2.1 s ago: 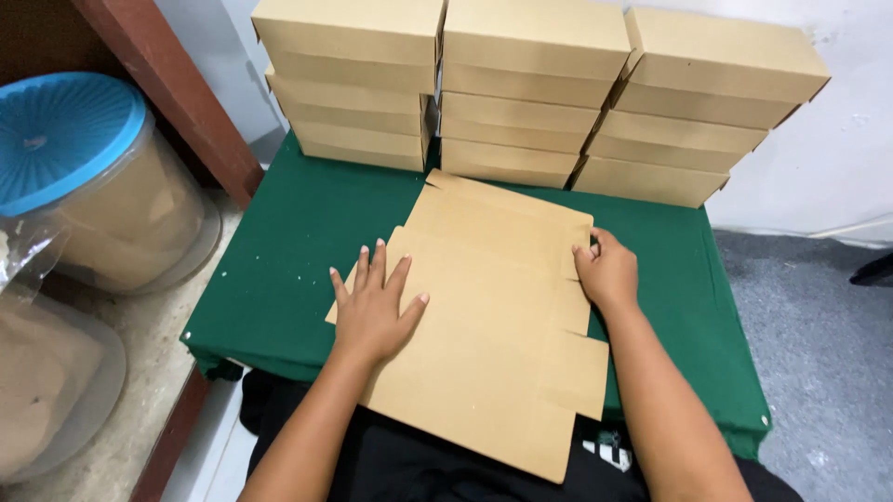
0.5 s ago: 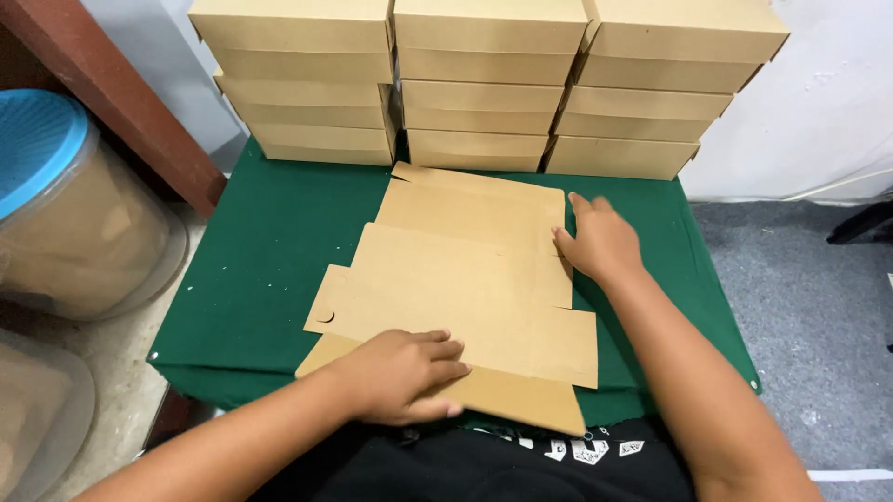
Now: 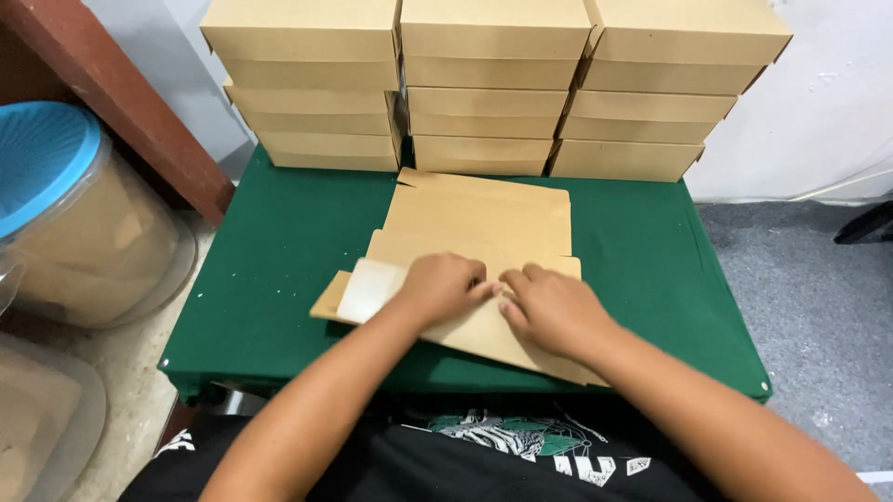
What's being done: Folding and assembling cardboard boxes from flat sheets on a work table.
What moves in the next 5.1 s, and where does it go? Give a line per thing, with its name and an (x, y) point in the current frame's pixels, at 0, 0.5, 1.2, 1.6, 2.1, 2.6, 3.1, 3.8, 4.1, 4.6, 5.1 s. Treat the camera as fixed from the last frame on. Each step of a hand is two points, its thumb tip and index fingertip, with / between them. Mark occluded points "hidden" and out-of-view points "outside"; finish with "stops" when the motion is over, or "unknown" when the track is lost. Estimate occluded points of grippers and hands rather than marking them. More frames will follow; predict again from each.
flat brown cardboard box blank: (477, 265) (477, 262) (465, 263) (466, 267) (467, 267) (464, 263) (463, 262) (465, 234) (464, 231) (461, 230) (461, 239)
left hand: (497, 288)/(479, 287) (462, 295)/(469, 276) (447, 287)/(452, 260) (418, 282)/(426, 270) (426, 280)/(427, 262) (436, 289)/(437, 275) (456, 358)/(449, 314) (432, 236)/(413, 236) (428, 224)/(409, 243) (440, 240)/(425, 229) (447, 246)/(445, 223)
right hand: (502, 306)/(507, 285) (494, 303)/(503, 295) (470, 291)/(465, 277) (507, 293)/(509, 291) (386, 350)/(394, 346) (492, 325)/(501, 320) (524, 344)/(515, 321) (510, 225)/(534, 233) (507, 226)/(526, 237) (490, 242)/(519, 236) (488, 237)/(487, 212)

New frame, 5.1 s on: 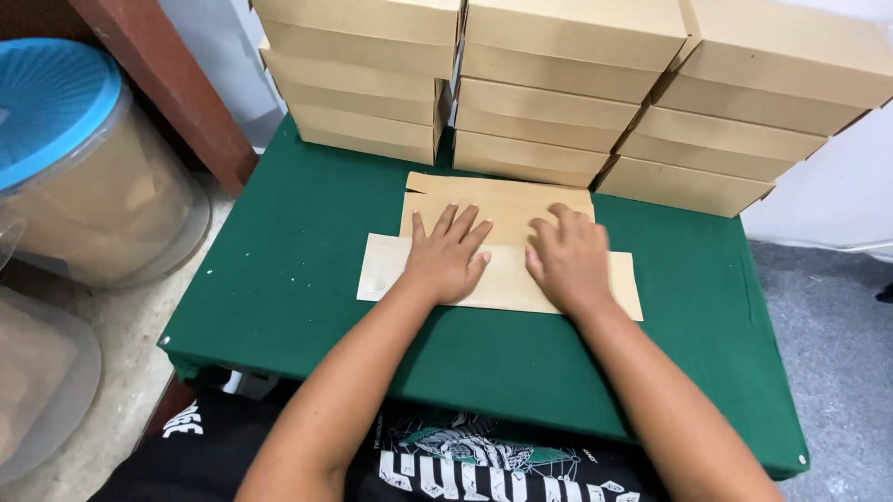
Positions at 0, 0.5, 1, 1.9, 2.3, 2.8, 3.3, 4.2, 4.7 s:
flat brown cardboard box blank: (502, 248) (503, 246) (511, 251) (510, 257) (513, 263) (503, 261) (509, 262) stops
left hand: (487, 255)/(487, 228) (434, 236)/(423, 211) (451, 251)/(428, 211) (452, 246)/(438, 217) (533, 272)/(525, 238) (472, 248)/(474, 227) (464, 243)/(468, 229) (442, 241)/(436, 210) (438, 237)/(432, 218)
right hand: (531, 250)/(534, 223) (609, 244)/(604, 235) (610, 259)/(605, 248) (578, 262)/(576, 251) (577, 262)/(577, 253) (542, 271)/(541, 275) (511, 280)/(511, 287) (464, 274)/(463, 284) (551, 292)/(548, 299)

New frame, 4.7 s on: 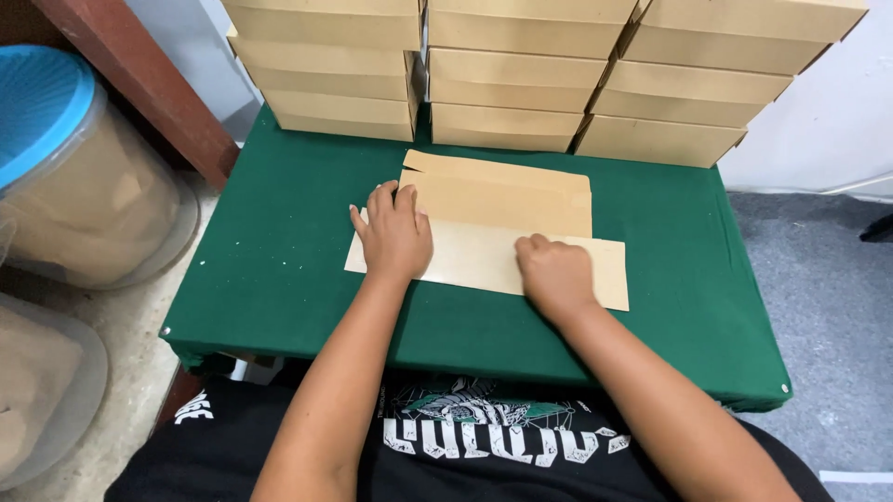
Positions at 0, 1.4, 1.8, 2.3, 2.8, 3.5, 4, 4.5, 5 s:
flat brown cardboard box blank: (491, 230) (499, 213) (502, 198) (506, 198) (503, 195) (508, 195) (507, 192) (510, 212) (502, 232)
left hand: (418, 213)/(410, 195) (478, 245)/(477, 222) (477, 231)/(476, 229) (480, 229)/(477, 230) (481, 229)/(480, 231) (481, 222)/(481, 220) (467, 210)/(478, 212) (489, 270)/(485, 248) (496, 265)/(482, 223)
right hand: (532, 256)/(530, 263) (477, 270)/(484, 253) (491, 236)/(493, 228) (494, 232)/(497, 226) (501, 227)/(500, 225) (510, 218)/(509, 219) (514, 219)/(503, 210) (502, 239)/(501, 239) (517, 245)/(528, 238)

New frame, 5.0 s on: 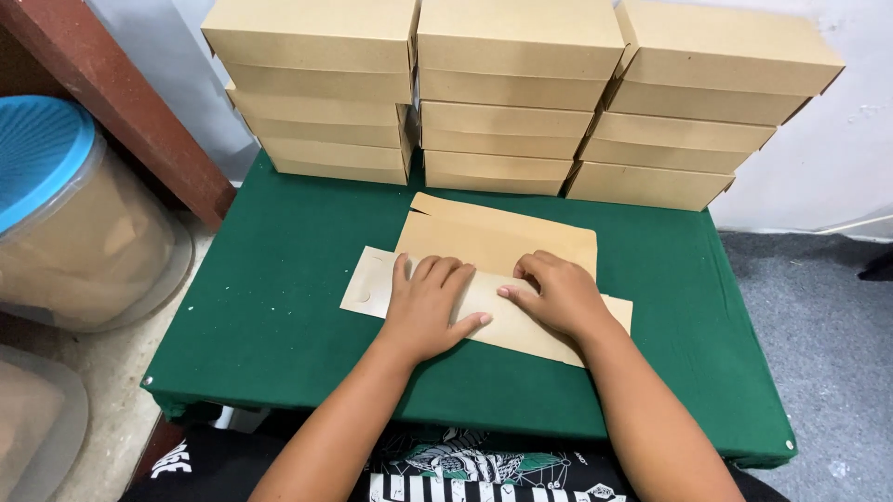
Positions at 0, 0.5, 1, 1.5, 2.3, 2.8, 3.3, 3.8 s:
flat brown cardboard box blank: (493, 279) (493, 285) (506, 290) (573, 313) (526, 319) (543, 313) (499, 317) (497, 320)
left hand: (486, 314)/(473, 270) (488, 327)/(475, 272) (493, 335)/(488, 275) (476, 291)/(482, 302) (510, 319)/(494, 265) (567, 335)/(544, 281) (555, 338)/(552, 282) (477, 248)/(484, 224)
right hand: (507, 293)/(519, 285) (560, 262)/(570, 227) (570, 243)/(585, 242) (649, 300)/(697, 303) (613, 281)/(601, 270) (617, 234)/(600, 233) (549, 277)/(534, 239) (511, 299)/(507, 259)

